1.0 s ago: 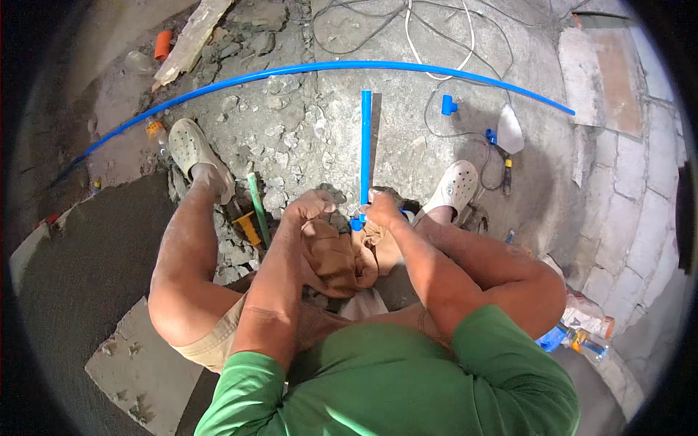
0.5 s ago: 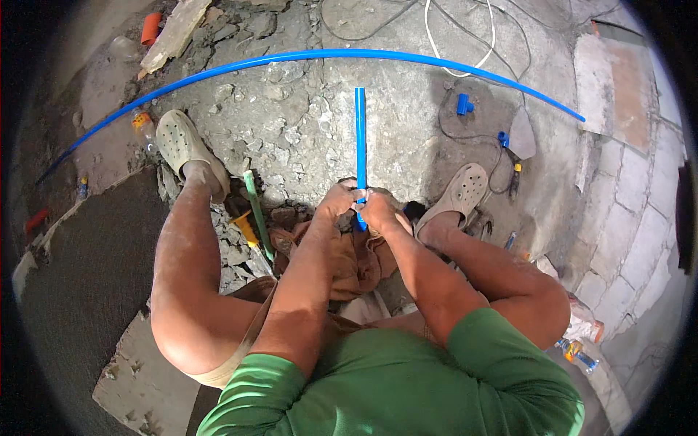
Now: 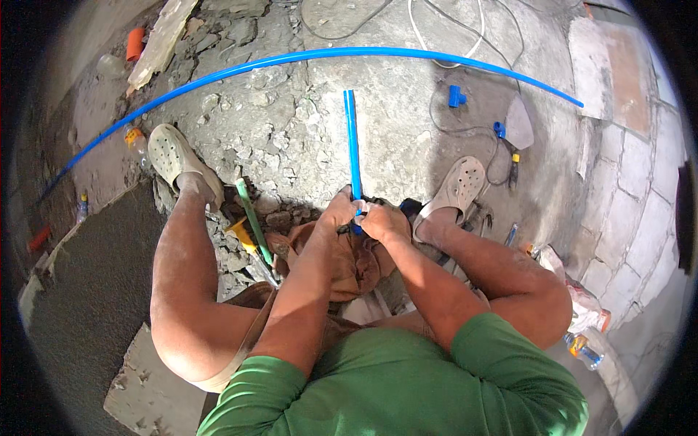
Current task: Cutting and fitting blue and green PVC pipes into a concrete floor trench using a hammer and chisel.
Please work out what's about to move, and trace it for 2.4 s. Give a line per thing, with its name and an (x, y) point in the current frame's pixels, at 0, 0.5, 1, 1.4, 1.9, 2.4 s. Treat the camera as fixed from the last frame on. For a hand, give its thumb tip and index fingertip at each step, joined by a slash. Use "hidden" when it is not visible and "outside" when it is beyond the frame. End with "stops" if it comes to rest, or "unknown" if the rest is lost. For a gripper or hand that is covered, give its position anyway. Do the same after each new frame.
short blue PVC pipe with fitting: (354, 158) (353, 157) (354, 158) (346, 163) (363, 213) (363, 213)
left hand: (361, 202)/(356, 195) (359, 210)/(353, 204) (360, 217)/(355, 208) (365, 217)/(360, 210) (281, 155)/(275, 155) outside
right hand: (358, 216)/(369, 212) (360, 228)/(363, 221) (362, 232)/(364, 225) (364, 226)/(370, 216) (554, 148)/(556, 143) (538, 208)/(537, 210)

